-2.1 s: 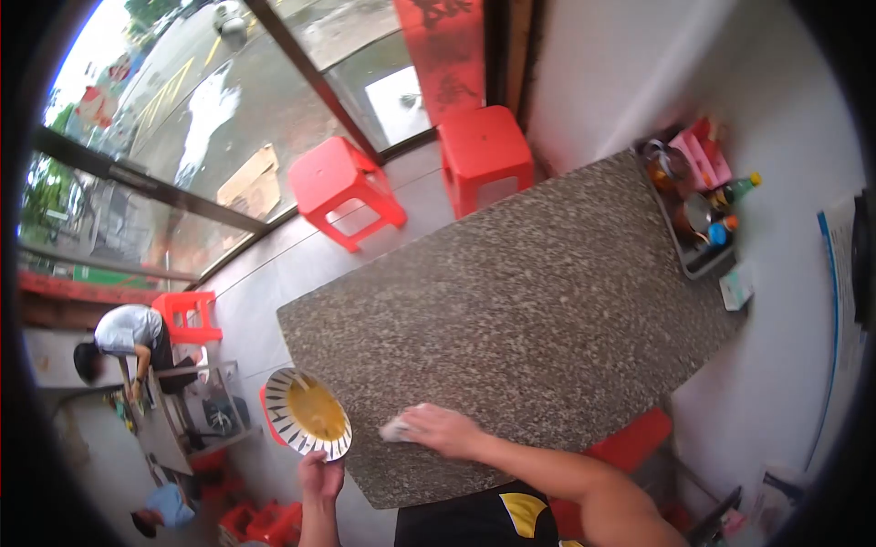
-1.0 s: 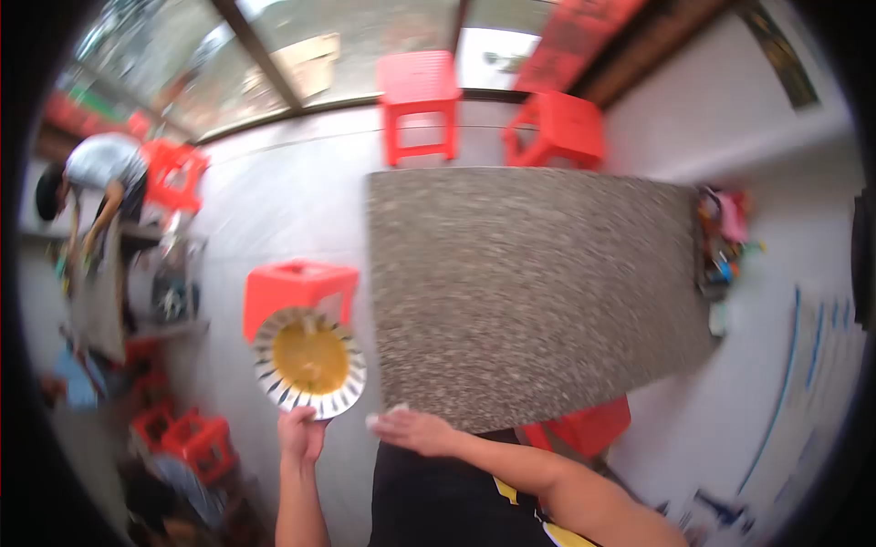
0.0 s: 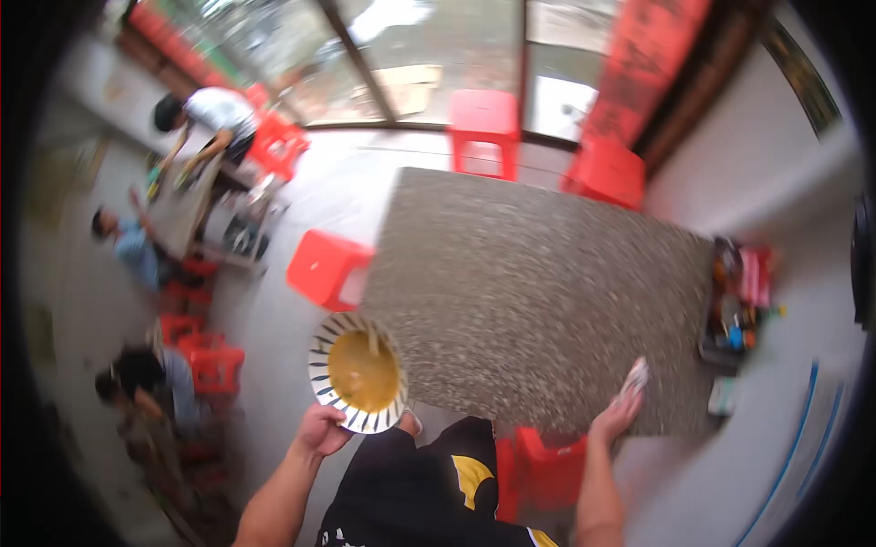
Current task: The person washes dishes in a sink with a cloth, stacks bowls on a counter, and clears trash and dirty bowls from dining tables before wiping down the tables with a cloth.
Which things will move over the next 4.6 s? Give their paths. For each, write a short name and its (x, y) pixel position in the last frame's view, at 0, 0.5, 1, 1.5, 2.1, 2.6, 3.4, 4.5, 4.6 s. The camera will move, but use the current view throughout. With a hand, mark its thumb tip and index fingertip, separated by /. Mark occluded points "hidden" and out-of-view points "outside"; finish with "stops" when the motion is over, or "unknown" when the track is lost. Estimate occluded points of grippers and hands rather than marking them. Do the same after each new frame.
white bowl with dark striped rim: (359, 372) (234, 337) (200, 408) (187, 470) (196, 420) (251, 476) outside outside outside
white soup spoon: (372, 341) (227, 310) (184, 399) (180, 479) (194, 446) (264, 507) outside outside outside
whitish wiping cloth: (637, 377) (364, 273) hidden hidden (258, 419) (290, 439) outside outside (412, 505)
left hand: (339, 415)/(352, 380) (239, 375)/(239, 357) (219, 428)/(221, 429) (192, 439)/(222, 465) (182, 379)/(222, 406) (217, 429)/(252, 451) outside/(440, 545) outside outside
right hand: (615, 401)/(632, 386) (310, 295)/(305, 290) (241, 275)/(247, 277) (182, 351)/(191, 353) (194, 406)/(208, 408) (213, 466)/(215, 482) outside outside outside

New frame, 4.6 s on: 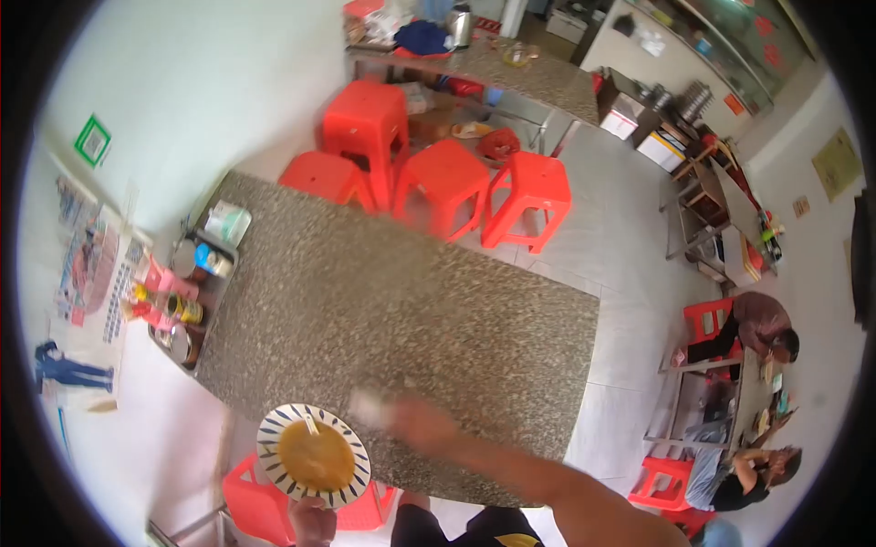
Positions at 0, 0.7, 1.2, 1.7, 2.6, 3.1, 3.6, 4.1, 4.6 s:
white bowl with dark striped rim: (313, 455) (538, 416) (637, 280) (677, 141) (619, 53) (594, 17) outside outside outside
white soup spoon: (311, 425) (539, 385) (641, 263) (681, 136) (622, 51) (595, 16) outside outside outside
whitish wiping cloth: (368, 408) (569, 344) (632, 419) (641, 299) (621, 156) (628, 92) (628, 92) hidden hidden
left hand: (316, 500)/(304, 474) (546, 463)/(530, 440) (637, 310)/(630, 299) (676, 138)/(671, 140) (618, 51)/(615, 55) (594, 16)/(590, 18) outside outside outside
right hand: (397, 429)/(393, 414) (620, 342)/(620, 330) (679, 380)/(678, 395) (684, 290)/(681, 303) (647, 107)/(644, 110) (623, 53)/(622, 55) (588, 24)/(587, 26) outside outside

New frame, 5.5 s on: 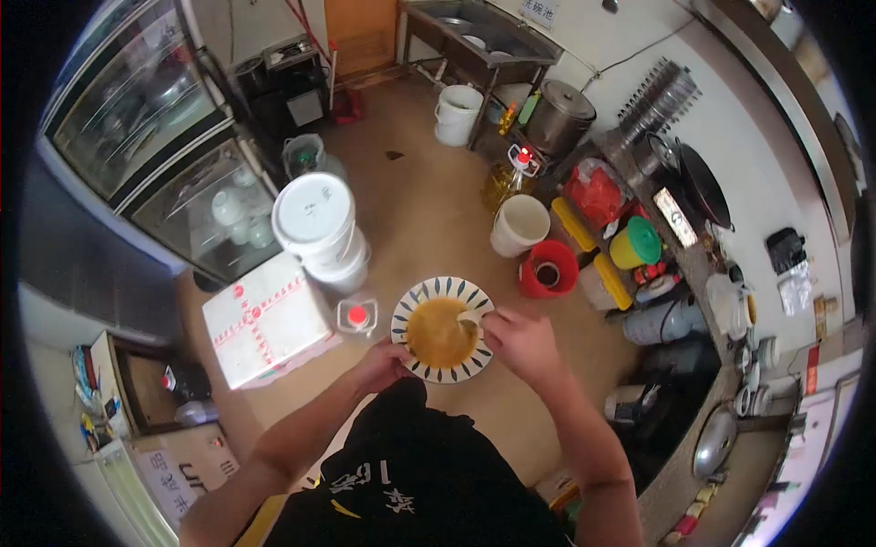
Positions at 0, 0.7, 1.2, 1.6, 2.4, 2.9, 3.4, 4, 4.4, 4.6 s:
white bowl with dark striped rim: (442, 330) (446, 120) (438, 101) (457, 97) (415, 39) (489, 35) (504, 59) stops
white soup spoon: (471, 317) (466, 99) (485, 67) (497, 52) hidden hidden hidden hidden hidden hidden
beige dishcloth: hidden (504, 58) (504, 58) (504, 58) (506, 58) (514, 44) (522, 26) (514, 34) (514, 41) (517, 45)
left hand: (409, 356)/(420, 332) (430, 123)/(436, 126) (425, 99)/(428, 103) (459, 94)/(453, 96) (411, 32)/(410, 38) (481, 28)/(477, 32) (501, 51)/(498, 56) (522, 26)/(529, 26) (512, 38)/(512, 43) (521, 48)/(519, 51)
right hand: (489, 332)/(489, 325) (485, 107)/(487, 107) (495, 68)/(498, 70) (503, 49)/(504, 51) (492, 63)/(494, 65) (516, 43)/(517, 45) (529, 27)/(529, 28) (515, 30)/(517, 34) stops

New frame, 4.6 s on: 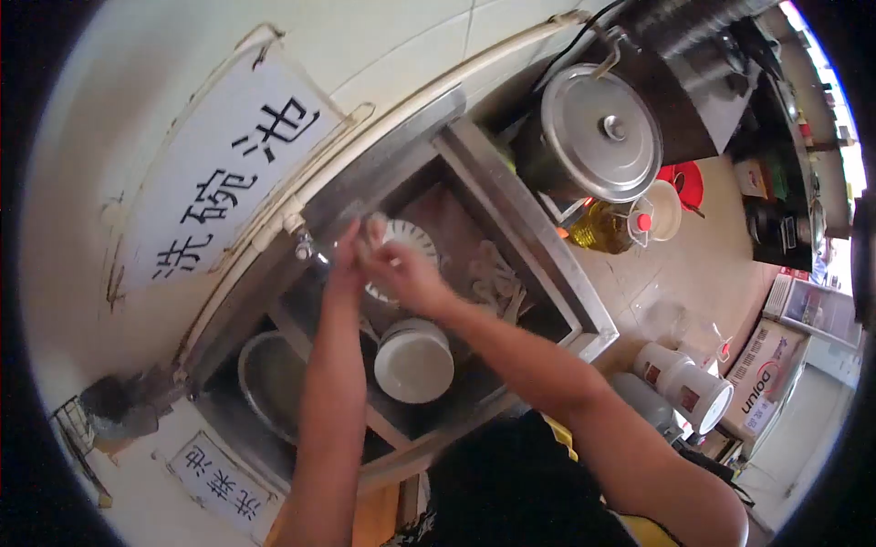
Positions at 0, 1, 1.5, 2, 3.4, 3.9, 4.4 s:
beige dishcloth: (371, 243) (355, 255) (380, 324) (446, 319) (471, 322) (379, 329) (565, 386)
left hand: (357, 223)/(377, 228) (356, 261)/(363, 256) (400, 355)/(402, 344) (482, 340)/(466, 325) (477, 352)/(467, 340) (429, 332)/(416, 312) (610, 390)/(590, 373)
right hand: (375, 262)/(378, 260) (354, 248)/(354, 228) (421, 351)/(391, 324) (461, 324)/(456, 313) (486, 359)/(480, 332) (532, 388)/(527, 352) unknown

